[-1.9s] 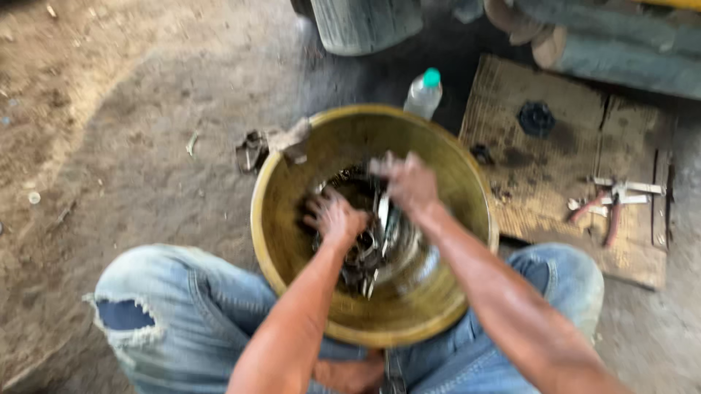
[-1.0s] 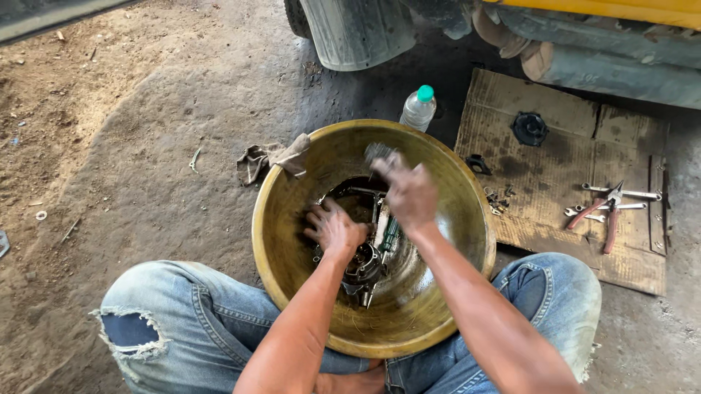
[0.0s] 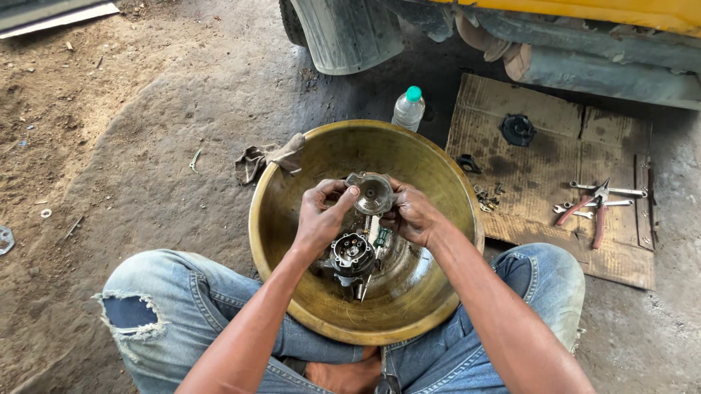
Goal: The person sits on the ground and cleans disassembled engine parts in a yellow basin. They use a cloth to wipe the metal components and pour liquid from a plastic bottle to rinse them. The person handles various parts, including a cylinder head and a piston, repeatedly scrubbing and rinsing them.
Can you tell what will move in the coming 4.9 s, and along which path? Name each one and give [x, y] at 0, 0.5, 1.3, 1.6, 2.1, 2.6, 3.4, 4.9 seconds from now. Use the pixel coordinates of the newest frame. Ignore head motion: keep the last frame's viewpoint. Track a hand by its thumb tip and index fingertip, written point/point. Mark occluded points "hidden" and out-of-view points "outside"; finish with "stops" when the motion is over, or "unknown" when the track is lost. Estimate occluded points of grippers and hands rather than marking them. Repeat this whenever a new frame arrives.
round metal engine cover: [371, 194] [349, 191] [308, 196] [317, 198] [332, 200] [339, 196] [348, 198] [354, 195]
left hand: [356, 192]/[357, 191] [334, 187]/[336, 193] [321, 189]/[336, 192] [323, 191]/[338, 195] [314, 194]/[321, 197] [324, 189]/[326, 197] [336, 197]/[334, 206] [341, 196]/[337, 204]
right hand: [373, 194]/[362, 176] [408, 212]/[411, 201] [404, 232]/[401, 237] [407, 230]/[399, 237] [394, 189]/[390, 186] [370, 182]/[365, 179] [354, 211]/[356, 206] [358, 204]/[371, 185]

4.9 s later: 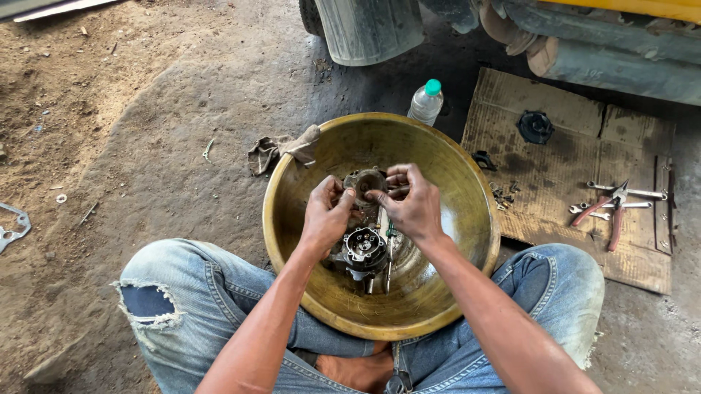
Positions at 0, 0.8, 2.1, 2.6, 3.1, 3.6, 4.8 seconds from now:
round metal engine cover: [368, 186] [357, 189] [343, 199] stops
left hand: [355, 188]/[350, 196] [352, 193]/[344, 200] [331, 186]/[347, 194] [334, 191]/[347, 199] [336, 188]/[350, 193] stops
right hand: [372, 195]/[385, 176] [365, 198]/[366, 194] [351, 219]/[347, 208] [352, 216]/[349, 208] [350, 210]/[348, 202] [351, 214]/[348, 206] [350, 209]/[355, 208]

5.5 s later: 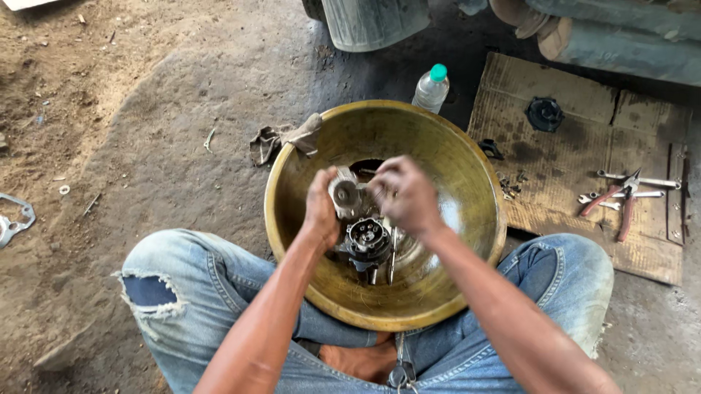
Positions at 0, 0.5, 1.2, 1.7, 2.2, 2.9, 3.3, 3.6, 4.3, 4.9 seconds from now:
round metal engine cover: [346, 194] [337, 188] [408, 135] [400, 120] [383, 176] [400, 128] [400, 127] [393, 124] [384, 161] [390, 145]
left hand: [329, 170]/[346, 174] [320, 161]/[343, 169] [385, 199]/[336, 174] [385, 206]/[329, 179] [384, 208]/[331, 175] [386, 211]/[334, 177] [383, 212]/[334, 177] [384, 208]/[334, 175] [383, 207]/[332, 176] [377, 209]/[331, 174]
right hand: [368, 192]/[375, 191] [419, 176]/[417, 170] [424, 143]/[415, 134] [411, 147]/[394, 142] [396, 169]/[375, 168] [410, 153]/[395, 140] [415, 143]/[405, 128] [410, 142]/[392, 131] [409, 169]/[381, 158] [407, 158]/[387, 143]

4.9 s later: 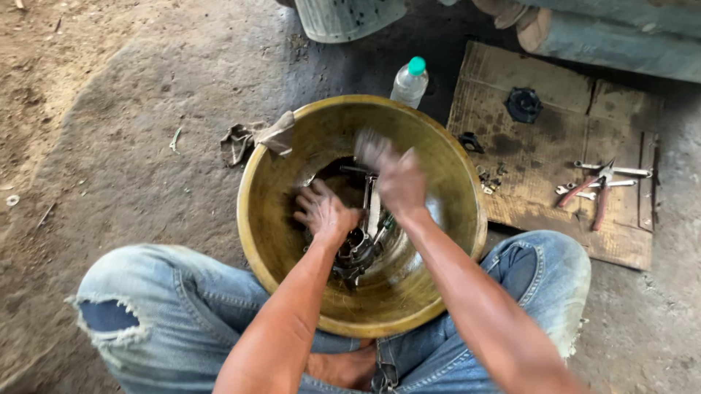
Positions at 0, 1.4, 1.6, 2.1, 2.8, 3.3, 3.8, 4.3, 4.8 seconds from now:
round metal engine cover: [371, 149] [368, 134] [365, 177] [365, 161] [381, 177] [329, 187] [320, 196] [334, 202] [313, 207]
clear plastic bottle with green cap: [410, 83] [410, 83] [410, 83] [410, 83] [410, 83] [410, 83] [404, 83] [468, 148] [429, 76]
left hand: [361, 214]/[313, 180] [370, 212]/[314, 181] [362, 215]/[314, 181] [362, 209]/[316, 178] [343, 182]/[347, 184] [310, 171]/[318, 176] [307, 176]/[316, 175] [328, 197]/[351, 184] [301, 182]/[342, 175]
right hand: [389, 161]/[368, 147] [389, 147]/[363, 142] [386, 172]/[359, 166] [389, 164]/[367, 149] [388, 173]/[380, 159] [445, 94]/[432, 98] [417, 58]/[395, 76] [500, 134]/[455, 142] [446, 52]/[416, 72]

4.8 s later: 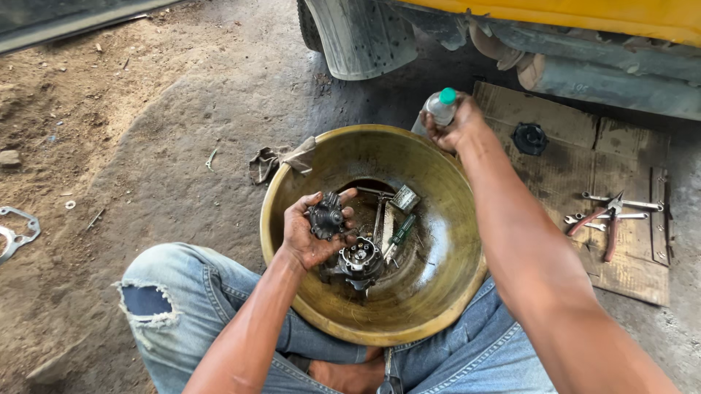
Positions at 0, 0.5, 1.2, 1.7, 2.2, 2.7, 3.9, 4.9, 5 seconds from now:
round metal engine cover: [326, 217] [324, 214] [316, 217] [319, 214] [340, 225] [328, 223] [335, 223] [325, 219] [327, 221]
clear plastic bottle with green cap: [437, 112] [427, 119] stops
small square scrubbing pad: [405, 199] [405, 199] [395, 196] [378, 190] [344, 234] hidden [344, 231] [366, 194] [365, 196]
left hand: [317, 194]/[353, 191] [307, 187]/[338, 188] [300, 191]/[327, 193] [304, 189]/[329, 191] [331, 203]/[342, 205] [333, 214]/[342, 214] [326, 203]/[340, 205] [312, 199]/[333, 193] [312, 199]/[330, 201]
right hand: [452, 92]/[426, 108] [460, 98]/[430, 119] [398, 205]/[396, 190] [405, 193]/[398, 196] [345, 231]/[348, 223] [334, 228]/[338, 223] [342, 239]/[350, 232] [375, 203]/[378, 188] [369, 208]/[372, 199]

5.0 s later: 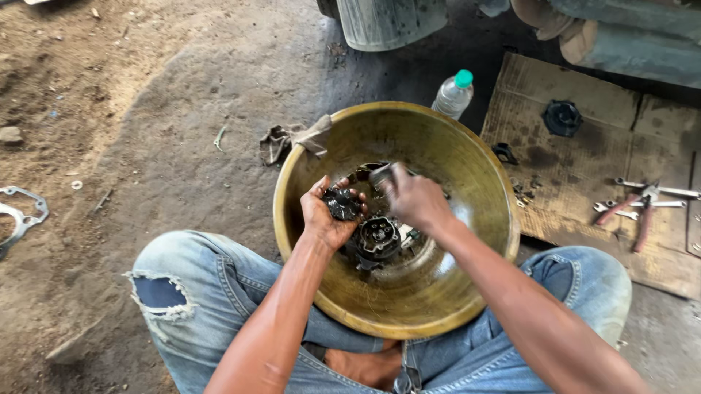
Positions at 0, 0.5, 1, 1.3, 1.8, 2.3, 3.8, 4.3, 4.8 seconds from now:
round metal engine cover: [342, 202] [348, 213] [344, 206] [358, 211] [334, 207] [330, 207] [336, 208] [343, 214] [349, 219]
small square scrubbing pad: [382, 175] [356, 220] [371, 209] [369, 203] [379, 175] [378, 182] hidden hidden hidden
left hand: [326, 178]/[345, 181] [337, 196]/[349, 196] [328, 188]/[340, 192] [351, 192]/[353, 192] [314, 177]/[332, 189] [314, 180]/[328, 190] [327, 185]/[333, 192] [338, 194]/[347, 200] [350, 196]/[356, 205]
right hand: [387, 188]/[390, 179] [359, 226]/[366, 216] [373, 219]/[378, 218] [385, 218]/[373, 196] [402, 178]/[401, 166] [379, 191]/[383, 178] [370, 207]/[372, 209] [358, 219]/[362, 216] [374, 216]/[355, 204]

